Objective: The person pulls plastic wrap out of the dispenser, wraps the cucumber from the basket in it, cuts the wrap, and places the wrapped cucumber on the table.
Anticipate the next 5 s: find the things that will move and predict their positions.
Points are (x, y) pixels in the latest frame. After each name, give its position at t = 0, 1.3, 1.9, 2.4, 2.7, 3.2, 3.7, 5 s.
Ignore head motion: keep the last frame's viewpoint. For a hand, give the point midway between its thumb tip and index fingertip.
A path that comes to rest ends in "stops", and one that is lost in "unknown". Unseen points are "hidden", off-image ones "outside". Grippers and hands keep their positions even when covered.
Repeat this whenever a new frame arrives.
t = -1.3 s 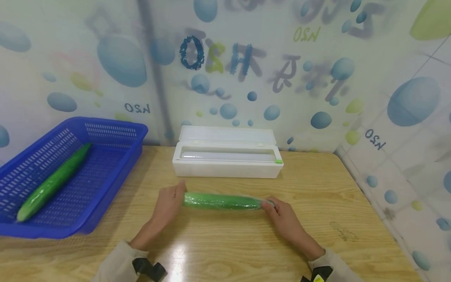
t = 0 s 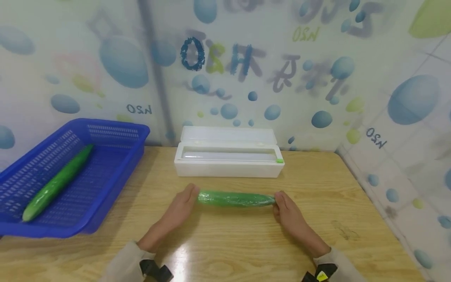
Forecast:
green cucumber: (236, 199) (280, 188) (290, 189) (300, 189) stops
left hand: (193, 192) (264, 210) (260, 208) (192, 163) (181, 153) (193, 152) (192, 149) (190, 140)
right hand: (272, 200) (281, 187) (290, 189) (300, 187) (299, 187) (285, 168) (269, 159) (263, 148)

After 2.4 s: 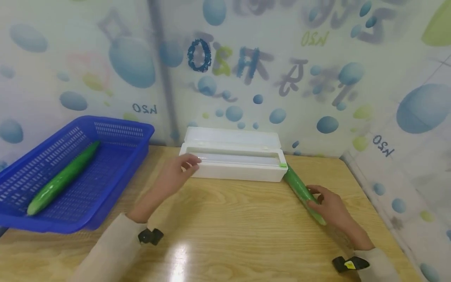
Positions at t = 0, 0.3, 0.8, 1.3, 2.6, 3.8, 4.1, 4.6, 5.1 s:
sheet of clear plastic wrap: hidden hidden hidden (238, 157) (234, 152) (235, 138) (234, 132) (234, 124) (235, 114)
left hand: (195, 164) (184, 154) (197, 153) (195, 150) (193, 141) (189, 113) (186, 104) (181, 85) (178, 64)
right hand: (304, 193) (303, 193) (289, 172) (273, 162) (267, 151) (276, 124) (278, 115) (283, 96) (289, 75)

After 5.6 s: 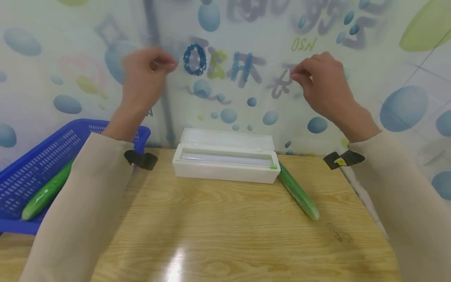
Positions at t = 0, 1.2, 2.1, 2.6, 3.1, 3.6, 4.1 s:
sheet of clear plastic wrap: (231, 111) (221, 194) (221, 207) stops
left hand: (169, 62) (141, 212) (161, 256) (165, 263) (161, 272) (150, 241) (63, 136)
right hand: (290, 75) (277, 248) (257, 268) (259, 261) (259, 265) stops

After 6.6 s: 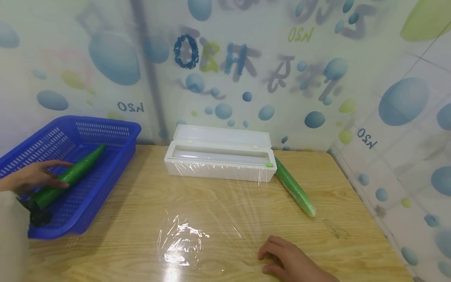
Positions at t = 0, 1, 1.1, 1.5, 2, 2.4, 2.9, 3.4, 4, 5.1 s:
green cucumber: (68, 179) (73, 154) (76, 152) (87, 142) (129, 148) (165, 164) (197, 185) (220, 208) (218, 231) (218, 234)
left hand: (63, 177) (74, 153) (76, 150) (79, 144) (117, 152) (152, 167) (186, 187) (213, 209) (214, 231) (198, 229)

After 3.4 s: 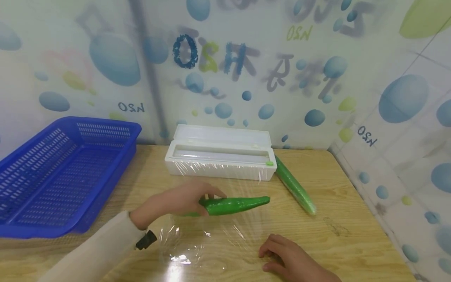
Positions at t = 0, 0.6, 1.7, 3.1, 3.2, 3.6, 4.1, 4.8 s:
green cucumber: (220, 207) (218, 229) (218, 233) (218, 233) (218, 233) (218, 233) (219, 232) (219, 227)
left hand: (213, 207) (214, 229) (198, 227) (161, 257) (162, 254) (165, 241) (168, 225) (179, 218)
right hand: (257, 263) (257, 263) (259, 271) (265, 268) (265, 268) (261, 254) (263, 242) (261, 236)

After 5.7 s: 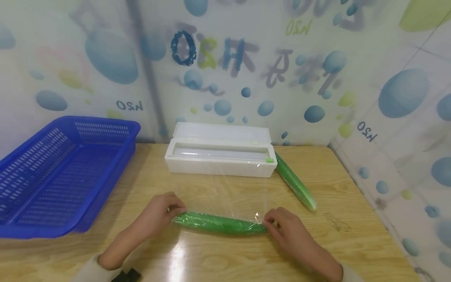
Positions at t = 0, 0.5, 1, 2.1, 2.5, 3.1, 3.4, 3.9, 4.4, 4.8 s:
green cucumber: (218, 225) (218, 224) (216, 225) (218, 214) (218, 210) (218, 207) (219, 205) (220, 200) (220, 196) (219, 195)
sheet of clear plastic wrap: (220, 199) (219, 198) (219, 198) (219, 195) (220, 192) (219, 190) (219, 188) (220, 186) (220, 182) (220, 180)
left hand: (181, 212) (181, 210) (177, 213) (174, 214) (172, 209) (174, 210) (172, 205) (172, 203) (174, 197) (174, 193)
right hand: (260, 224) (256, 222) (256, 224) (257, 218) (256, 215) (257, 214) (258, 212) (258, 202) stops

